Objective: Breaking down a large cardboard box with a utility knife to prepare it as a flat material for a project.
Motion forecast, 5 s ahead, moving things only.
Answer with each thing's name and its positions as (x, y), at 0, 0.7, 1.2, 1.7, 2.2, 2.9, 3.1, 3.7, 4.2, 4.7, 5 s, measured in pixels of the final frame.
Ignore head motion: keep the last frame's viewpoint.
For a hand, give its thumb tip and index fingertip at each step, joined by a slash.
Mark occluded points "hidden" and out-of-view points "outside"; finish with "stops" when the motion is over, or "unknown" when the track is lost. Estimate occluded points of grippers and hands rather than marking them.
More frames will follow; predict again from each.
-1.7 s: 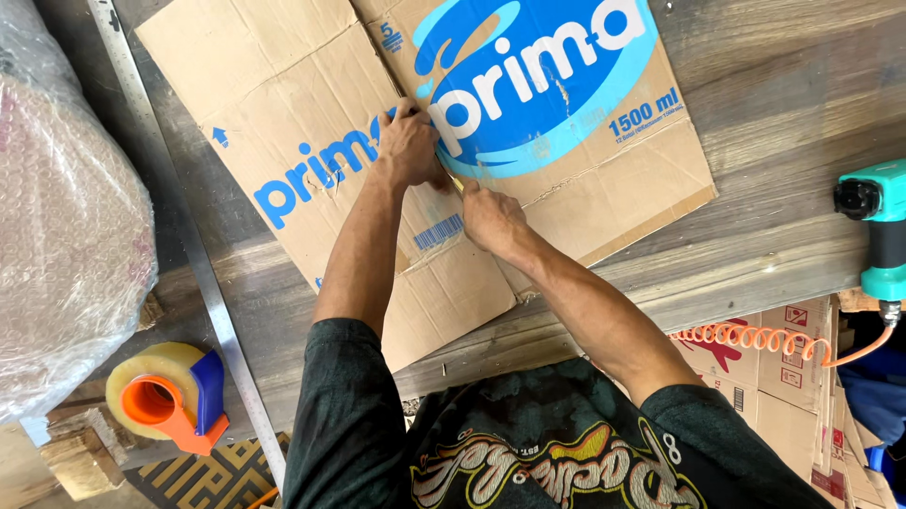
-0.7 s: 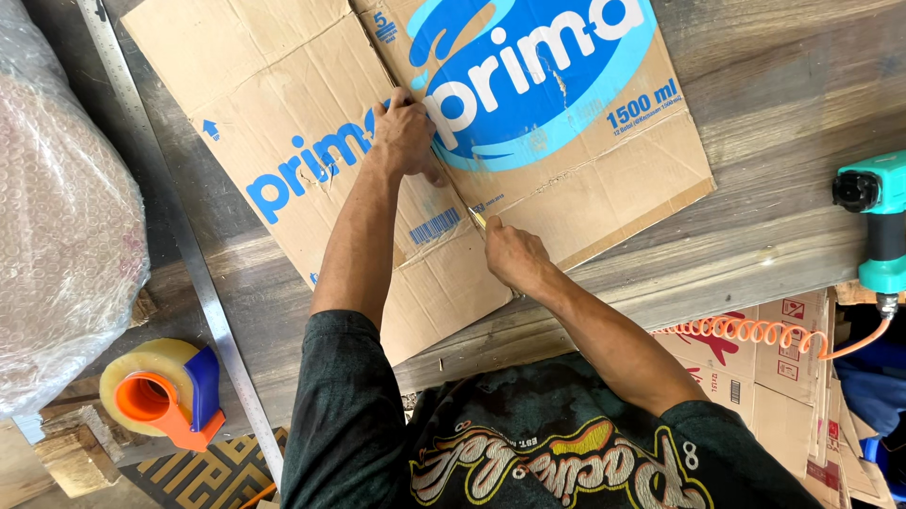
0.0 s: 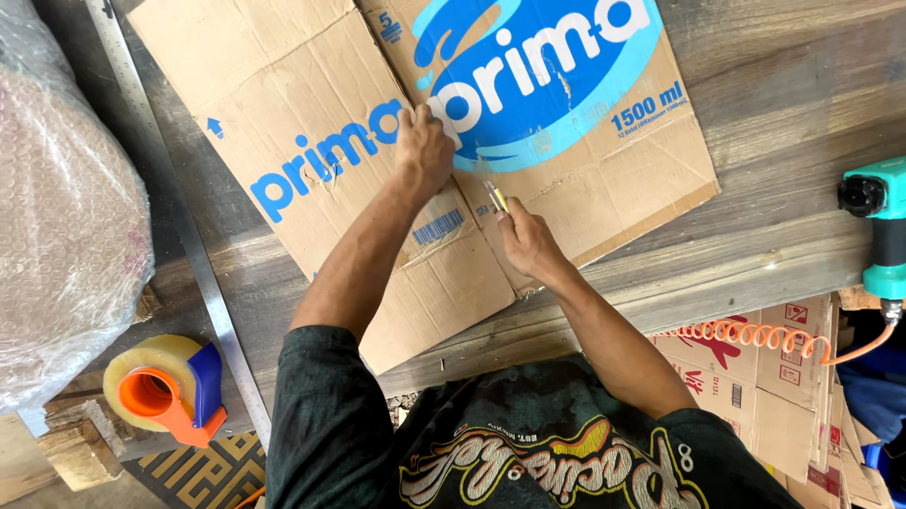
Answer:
Prima cardboard box: (423, 124) (424, 151) (423, 140) (426, 143) (421, 146) (419, 146) (419, 145) (422, 153) (415, 153) (418, 156) (420, 162)
yellow utility knife: (498, 199) (494, 193) (472, 204) (470, 199) (484, 221) (507, 249) (511, 231) (499, 217) (499, 217) (505, 206) (488, 195)
left hand: (438, 183)/(432, 154) (441, 211)/(441, 187) (444, 206)/(439, 171) (447, 207)/(442, 177) (444, 203)/(440, 175) (448, 209)/(442, 168) (448, 209)/(444, 169) (455, 205)/(453, 194) (454, 217)/(450, 196) (449, 209)/(453, 208) (454, 207)/(460, 207)
right hand: (501, 219)/(497, 226) (498, 207)/(502, 215) (480, 218)/(485, 223) (485, 214)/(489, 216) (498, 235)/(502, 240) (518, 267)/(527, 268) (511, 260)/(524, 255) (481, 252)/(506, 236) (477, 254)/(504, 237) (474, 244)/(496, 217) (481, 224)/(490, 209)

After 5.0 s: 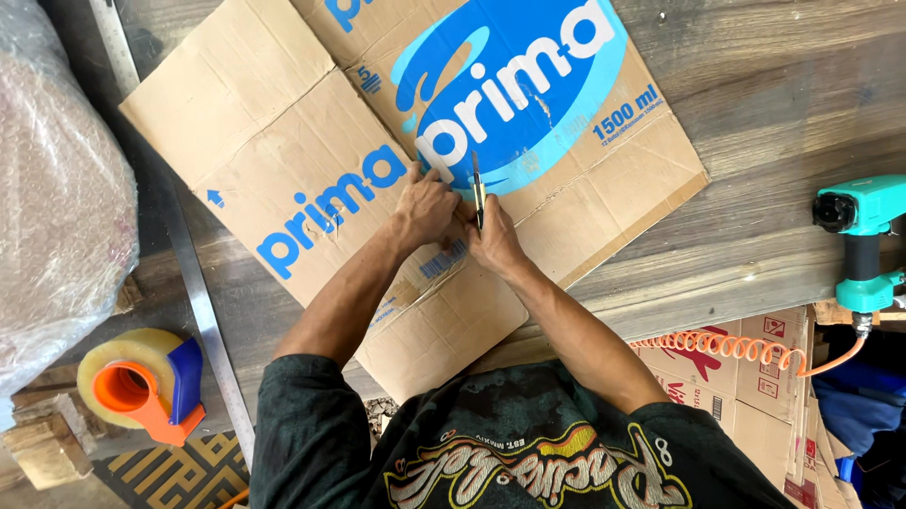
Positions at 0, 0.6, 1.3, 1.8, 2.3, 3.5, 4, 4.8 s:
yellow utility knife: (478, 197) (478, 190) (476, 195) (486, 217) (477, 234) (475, 229) (482, 235) (483, 236)
left hand: (445, 207)/(451, 208) (449, 227)/(447, 213) (449, 242)/(438, 213) (438, 241)/(424, 204) (421, 201)/(427, 196) (423, 201)/(433, 196) (420, 207)/(433, 195) (431, 226)/(435, 191)
right hand: (471, 225)/(480, 211) (468, 219)/(480, 206) (468, 228)/(477, 211) (493, 234)/(494, 237) (486, 252)/(492, 254) (483, 245)/(493, 249) (488, 249)/(499, 254) (493, 254)/(504, 259)

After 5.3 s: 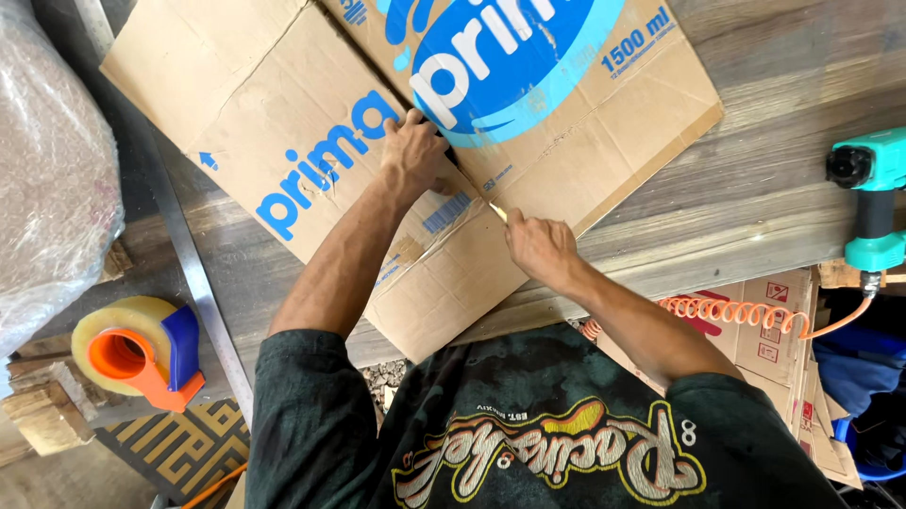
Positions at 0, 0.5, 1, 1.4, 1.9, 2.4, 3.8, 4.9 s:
Prima cardboard box: (412, 113) (413, 110) (418, 110) (427, 116) (443, 114) (481, 108) (740, 85) (553, 83)
yellow utility knife: (500, 212) (505, 220) (506, 221) (520, 235) (544, 204) (702, 181) (533, 192) (435, 221)
left hand: (443, 187)/(439, 154) (451, 195)/(436, 158) (448, 192)/(438, 157) (472, 196)/(442, 157) (512, 179)/(475, 131) (552, 165)/(513, 106) (448, 211)/(398, 161) (344, 239)/(314, 224)
right hand: (506, 226)/(517, 231) (509, 238)/(520, 242) (513, 238)/(521, 241) (520, 251)/(533, 251) (552, 234)/(554, 214) (693, 175)/(717, 166) (515, 246)/(507, 172) (420, 257)/(424, 214)

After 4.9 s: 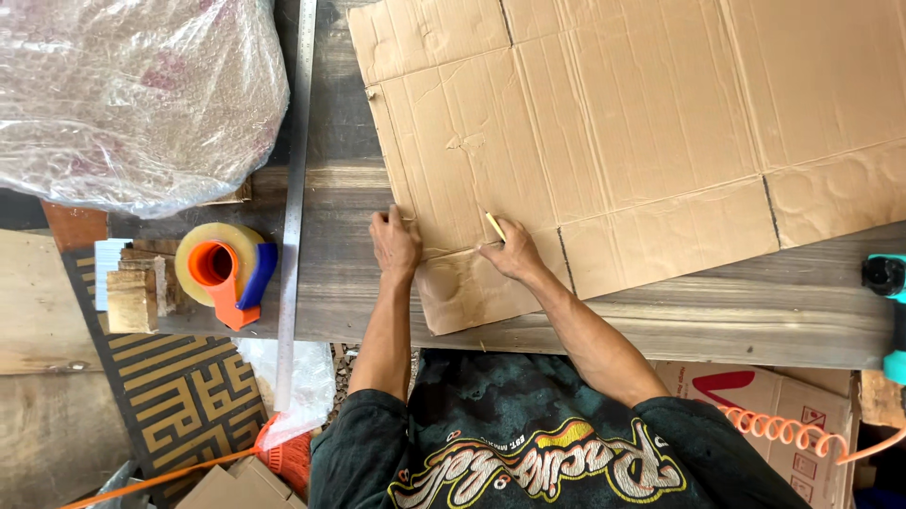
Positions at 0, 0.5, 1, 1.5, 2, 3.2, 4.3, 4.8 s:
Prima cardboard box: (623, 127) (597, 124) (588, 113) (567, 107) (557, 102) stops
yellow utility knife: (495, 228) (481, 209) (484, 228) stops
left hand: (415, 225)/(396, 205) (416, 215)/(402, 200) (399, 146)/(386, 114) (390, 111)/(379, 103) (391, 101)/(374, 85) (381, 95)/(378, 92) (378, 91)/(381, 91) (367, 96)/(372, 95)
right hand: (477, 251)/(489, 218) (481, 232)/(485, 205) (433, 166)/(444, 145) (394, 99)/(409, 93) (399, 92)/(405, 85) (397, 84)/(401, 78) stops

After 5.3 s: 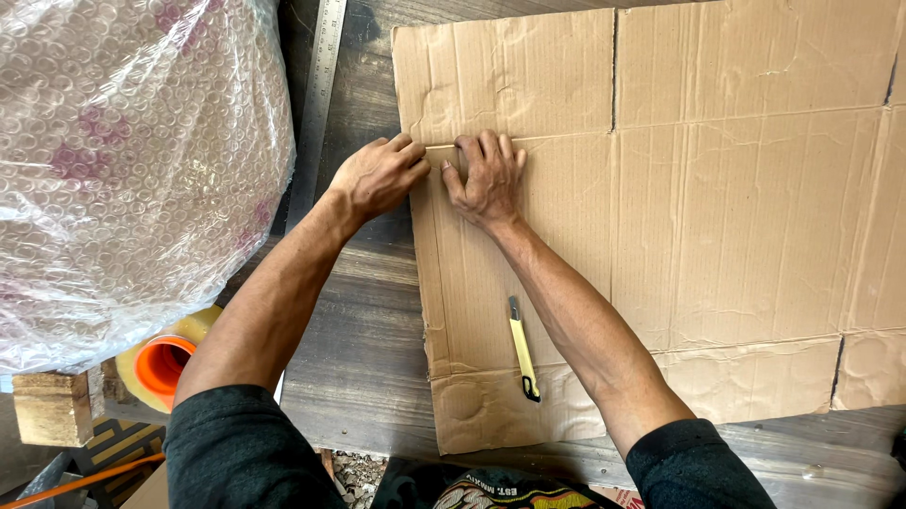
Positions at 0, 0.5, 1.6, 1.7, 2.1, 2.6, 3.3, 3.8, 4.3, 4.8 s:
left hand: (409, 169)/(419, 169) (422, 176)/(437, 173) (414, 189)/(404, 149) (415, 191)/(404, 150) (421, 198)/(406, 152) stops
right hand: (444, 165)/(456, 148) (447, 167)/(457, 148) (420, 181)/(422, 156) (417, 178)/(419, 159) (420, 183)/(425, 182) (412, 173)/(415, 154) (414, 171)/(414, 157) (415, 170)/(411, 162) (421, 169)/(427, 164) (423, 170)/(430, 167)

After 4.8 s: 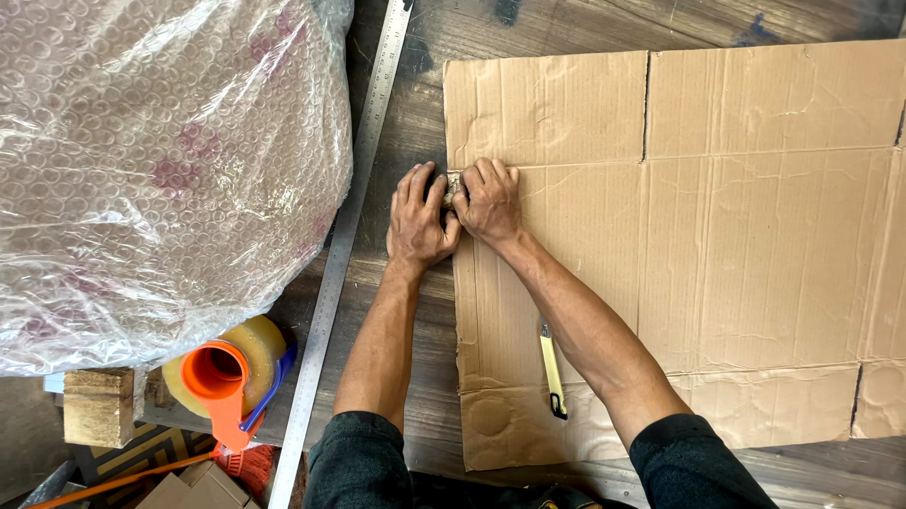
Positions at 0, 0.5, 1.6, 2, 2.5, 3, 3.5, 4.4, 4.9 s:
torn cardboard scrap: hidden hidden hidden hidden hidden hidden hidden (459, 221) (374, 303)
left hand: (450, 217)/(446, 179) (449, 215)/(446, 177) (454, 210)/(448, 177) (456, 209)/(448, 178) (454, 208)/(450, 180) (456, 210)/(452, 175) (455, 212)/(453, 177) (461, 226)/(460, 223) (382, 311)/(383, 321)
right hand: (460, 189)/(466, 187) (457, 190)/(461, 182) (465, 197)/(465, 184) (466, 194)/(471, 190) (469, 193)/(473, 187) (465, 195)/(466, 183) (462, 199)/(463, 200) (480, 204)/(466, 195) (470, 203)/(462, 195)

